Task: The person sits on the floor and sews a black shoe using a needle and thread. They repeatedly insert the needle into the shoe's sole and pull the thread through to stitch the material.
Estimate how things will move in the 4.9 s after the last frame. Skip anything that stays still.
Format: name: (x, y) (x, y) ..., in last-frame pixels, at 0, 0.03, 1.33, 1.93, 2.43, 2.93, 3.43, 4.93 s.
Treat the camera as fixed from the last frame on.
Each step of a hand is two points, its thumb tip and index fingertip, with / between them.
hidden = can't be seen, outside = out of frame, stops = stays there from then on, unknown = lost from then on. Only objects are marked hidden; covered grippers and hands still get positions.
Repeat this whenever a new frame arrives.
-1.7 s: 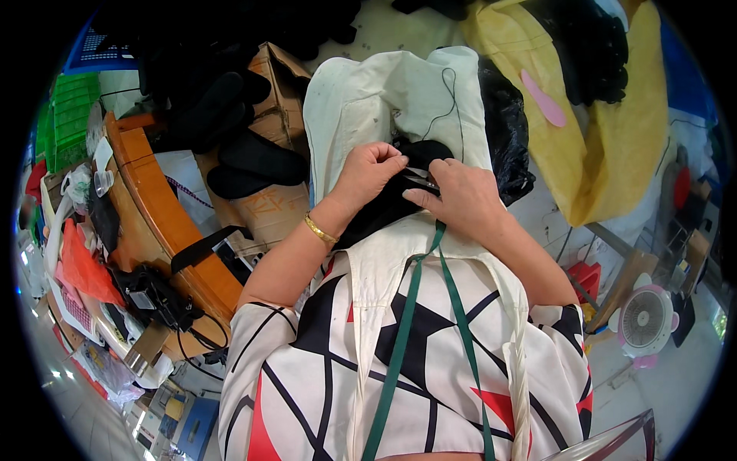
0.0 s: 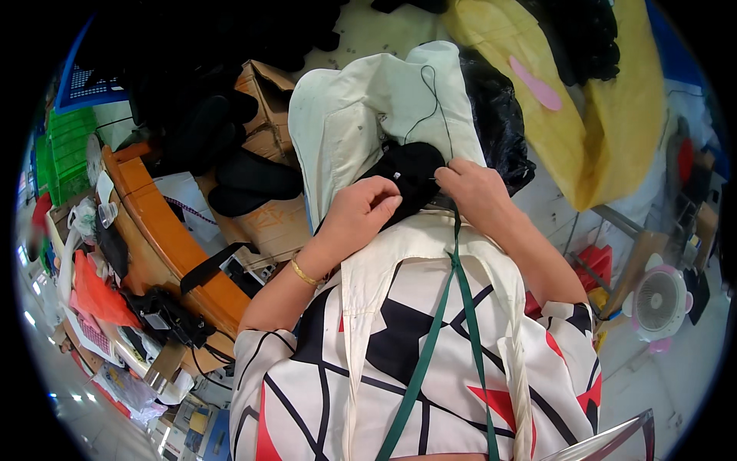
black shoe: (394, 191) (394, 191) (368, 174) (585, 34) (580, 30) hidden hidden hidden
needle with black thread: (436, 104) (437, 104) (429, 111) (550, 86) (440, 137) (429, 148) (452, 132) (444, 136)
small black fabric bow: hidden hidden hidden hidden (388, 146) (379, 156) (373, 157) (388, 196)
left hand: (399, 199)/(392, 197) (396, 199)/(389, 198) (403, 203)/(385, 196) (360, 131)/(357, 128) (386, 146)/(380, 146) (354, 151)/(360, 152) (374, 166)/(375, 157) (382, 203)/(385, 187)
right hand: (452, 190)/(447, 182) (454, 188)/(448, 181) (429, 159)/(435, 158) (600, 99)/(577, 86) (445, 151)/(444, 149) (397, 157)/(401, 154) (395, 164)/(398, 150) (422, 192)/(407, 189)

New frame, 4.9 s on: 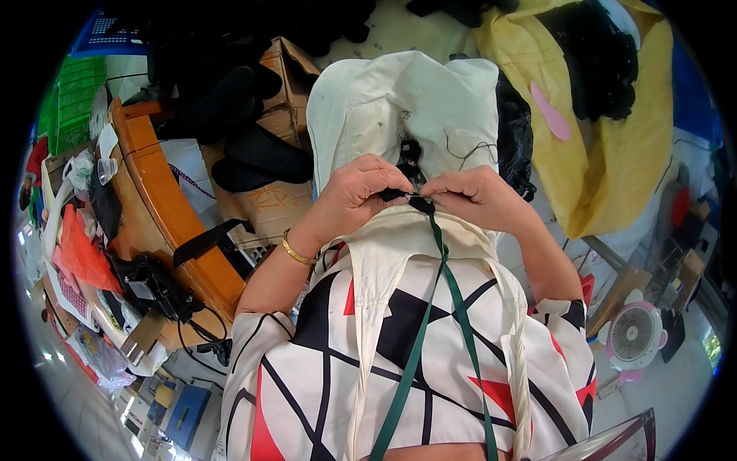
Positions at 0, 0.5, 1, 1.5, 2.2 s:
small black fabric bow: (409, 197) (408, 203) (410, 213) (420, 207) (388, 169)
left hand: (401, 204)/(408, 188) (395, 205)/(406, 194) (406, 218)/(410, 206) (415, 215)/(419, 201) (392, 173)/(390, 164)
right hand: (441, 200)/(427, 194) (435, 205)/(420, 200) (425, 209)/(419, 206) (425, 199)/(413, 178) (120, 172)/(107, 151)

